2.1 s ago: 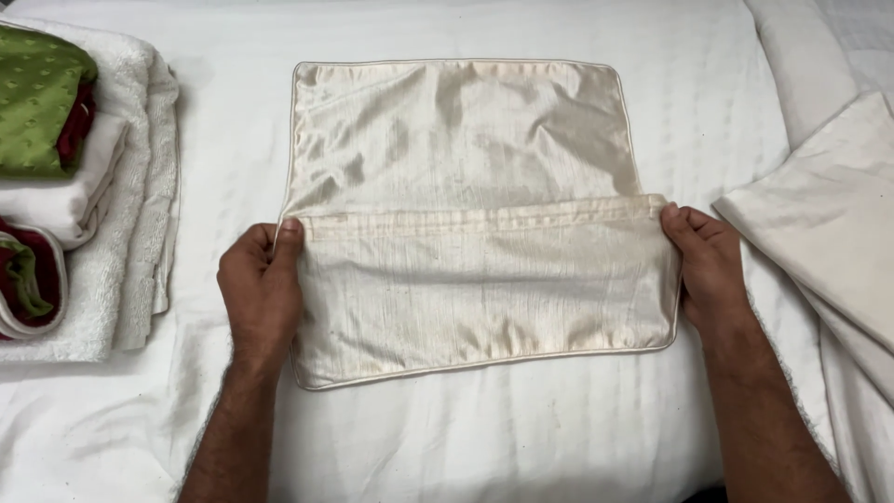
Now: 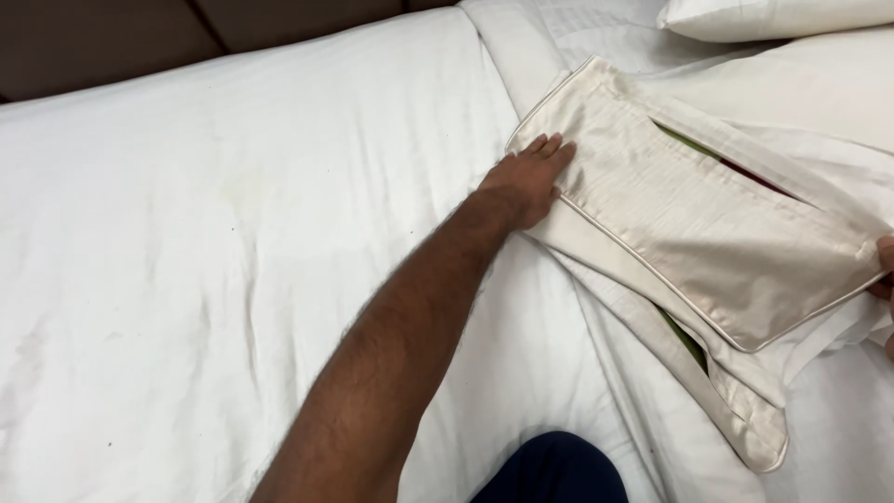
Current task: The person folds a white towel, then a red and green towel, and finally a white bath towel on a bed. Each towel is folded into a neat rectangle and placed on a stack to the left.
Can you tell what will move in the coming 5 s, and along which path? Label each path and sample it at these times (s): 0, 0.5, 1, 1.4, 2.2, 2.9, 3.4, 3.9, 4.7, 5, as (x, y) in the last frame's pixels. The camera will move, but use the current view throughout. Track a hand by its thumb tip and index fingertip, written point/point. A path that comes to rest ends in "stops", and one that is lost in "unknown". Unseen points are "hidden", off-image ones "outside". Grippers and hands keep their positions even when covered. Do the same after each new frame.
cream satin cushion cover: (710, 212) (577, 149) stops
red, green and cream cushion cover: outside outside outside outside outside (320, 351) (356, 320) (306, 320) (265, 322) (262, 319)
left hand: (556, 186)/(570, 145) (465, 180)/(459, 176) outside outside outside (222, 418)/(229, 371) (226, 380)/(235, 347) (152, 372)/(127, 360) (98, 409)/(61, 390) (100, 402)/(65, 381)

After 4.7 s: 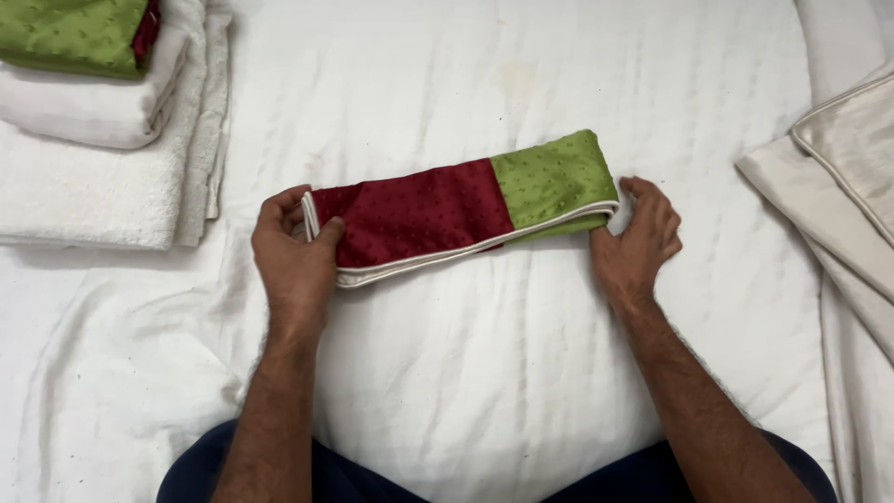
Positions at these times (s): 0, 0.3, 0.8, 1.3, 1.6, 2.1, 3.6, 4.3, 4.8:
red, green and cream cushion cover: (468, 207) (474, 198) (514, 180) (499, 221) (501, 225) (507, 231) (520, 100) (512, 110) (514, 116)
left hand: (339, 223)/(311, 193) (342, 217)/(316, 186) (356, 201)/(328, 167) (367, 233)/(321, 185) (348, 272)/(348, 231) (342, 212)/(338, 217) (361, 16)/(344, 13) (367, 123)/(335, 86) (373, 161)/(355, 176)
right hand: (588, 214)/(625, 181) (592, 199)/(616, 155) (687, 180)/(679, 137) (636, 267)/(636, 214) (639, 259)/(651, 218) (676, 246)/(674, 228) (668, 52)/(677, 69) (651, 155)/(669, 146) (659, 179)/(666, 183)

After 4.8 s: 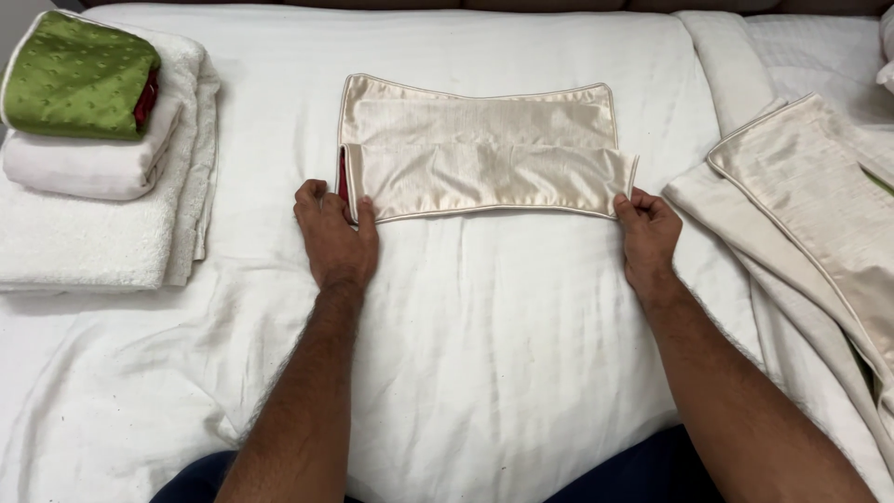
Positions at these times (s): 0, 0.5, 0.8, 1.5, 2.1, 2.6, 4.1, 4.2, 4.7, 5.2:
red, green and cream cushion cover: (486, 154) (479, 154) (479, 169) (481, 220) (474, 235) (485, 239) (496, 250) (498, 251) (490, 251) (486, 252)
left hand: (366, 200)/(350, 215) (352, 206)/(340, 211) (359, 250)/(342, 241) (336, 338)/(327, 298) (327, 354)/(316, 324) (347, 332)/(329, 339) (366, 297)/(345, 301) (364, 300)/(348, 301) (364, 333)/(362, 333) (363, 352)/(359, 350)
right hand: (619, 199)/(625, 202) (624, 211)/(628, 208) (612, 224)/(618, 221) (622, 281)/(622, 272) (613, 301)/(621, 313) (627, 304)/(631, 304) (648, 292)/(673, 261) (650, 294)/(669, 267) (654, 318)/(644, 315) (635, 339)/(625, 337)

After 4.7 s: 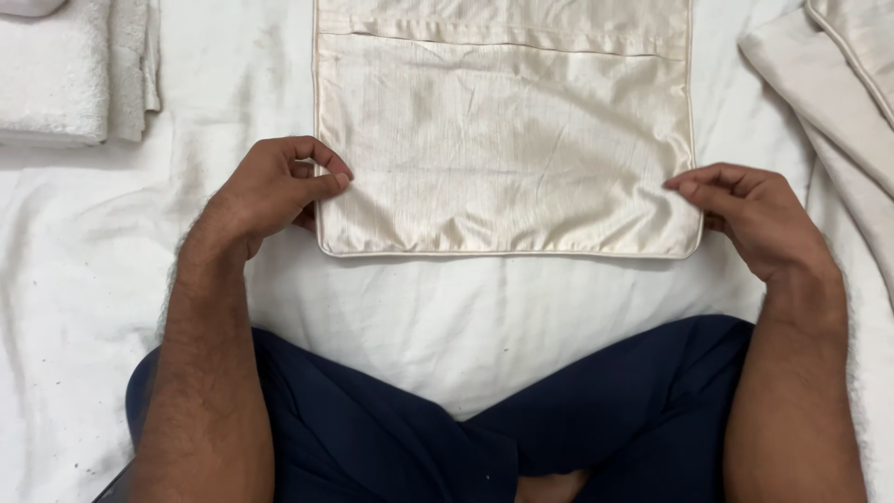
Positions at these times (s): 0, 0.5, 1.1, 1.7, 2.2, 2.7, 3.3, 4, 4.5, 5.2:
red, green and cream cushion cover: (503, 87) (498, 84) (503, 94) (497, 73) (501, 58) (515, 41) (519, 44) (505, 49) (510, 69) outside
left hand: (346, 177)/(345, 179) (345, 199)/(342, 198) (327, 204)/(312, 204) (313, 38)/(313, 49) outside/(305, 25) outside outside outside (341, 29)/(335, 46) outside
right hand: (687, 185)/(675, 183) (659, 209)/(647, 207) (680, 206)/(678, 208) (681, 87)/(684, 93) (723, 15)/(691, 45) outside outside (662, 13)/(666, 22) (687, 53)/(678, 68) outside

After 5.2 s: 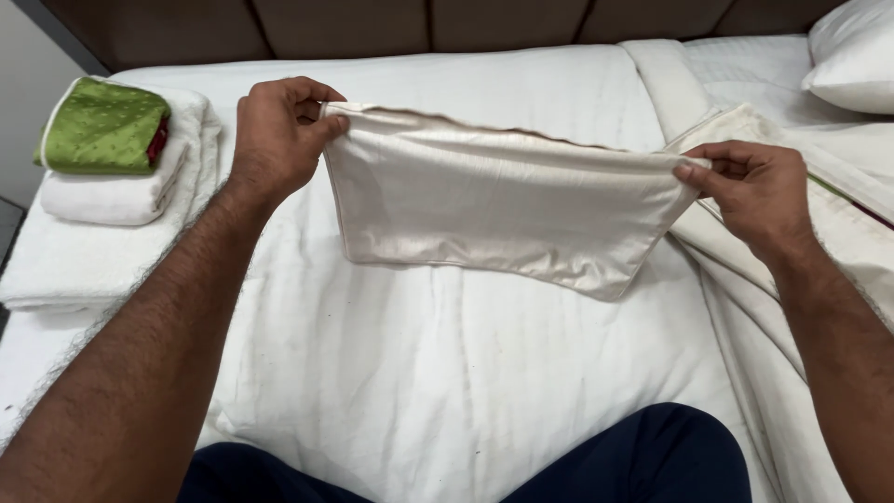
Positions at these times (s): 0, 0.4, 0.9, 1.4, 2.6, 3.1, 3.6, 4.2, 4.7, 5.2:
red, green and cream cushion cover: (503, 189) (619, 164) outside (695, 164) stops
green and red dotted cushion cover: (105, 129) (105, 129) (105, 129) (105, 129) (105, 129) (146, 138) (410, 260) (439, 292) (448, 298) (452, 289)
left hand: (342, 124)/(339, 107) (456, 59)/(450, 56) (705, 43)/(713, 11) (575, 194)/(569, 205) (36, 118)/(17, 119) (71, 135)/(68, 133) (360, 298)/(355, 284) (408, 302)/(392, 299) (431, 299)/(403, 312) (441, 302)/(404, 314)
right hand: (684, 173)/(687, 157) (808, 169)/(807, 169) outside (855, 354)/(871, 354) (108, 114)/(143, 124) (171, 123)/(178, 129) (432, 300)/(432, 286) (479, 308)/(481, 284) (474, 287)/(479, 280) (479, 280)/(487, 265)

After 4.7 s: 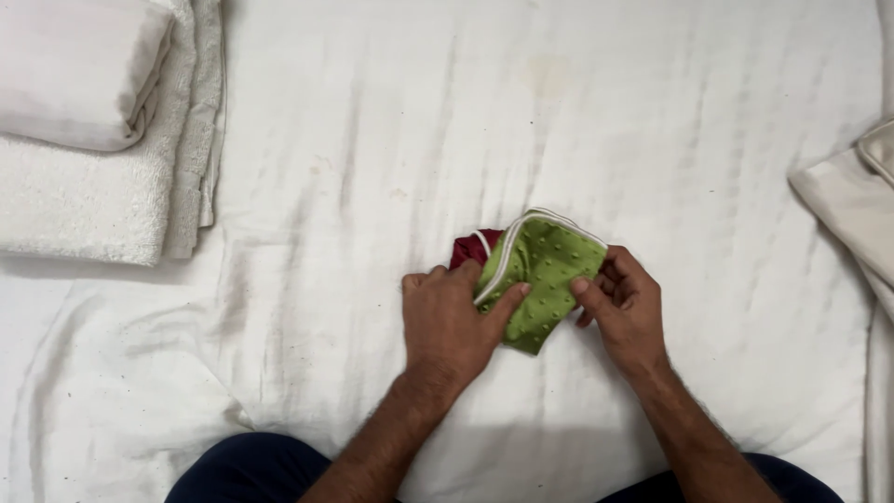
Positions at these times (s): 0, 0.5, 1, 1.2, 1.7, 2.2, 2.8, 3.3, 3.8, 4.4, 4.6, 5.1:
green and red dotted cushion cover: (538, 279) (548, 275) (589, 245) (581, 230) (575, 237) (587, 255) (584, 235) (568, 227) (561, 226) (563, 92) (560, 101) (573, 143)
left hand: (527, 291)/(481, 292) (542, 301)/(484, 297) (514, 290)/(505, 256) (506, 268)/(488, 254) (504, 326)/(497, 275) (505, 303)/(484, 265) (476, 272)/(437, 263) (361, 230)/(343, 227) (399, 243)/(371, 233) (376, 59)/(379, 48) (379, 72)/(374, 46) (376, 144)/(372, 139)
right hand: (579, 278)/(578, 260) (589, 271)/(605, 255) (653, 211)/(668, 196) (654, 184)/(668, 172) (685, 157)/(692, 147) (710, 192)/(704, 183) (714, 196)/(708, 182) (720, 201)/(717, 187) (744, 168)/(732, 172) (726, 112)/(743, 115) (709, 127)/(730, 135) (729, 196)/(725, 203)

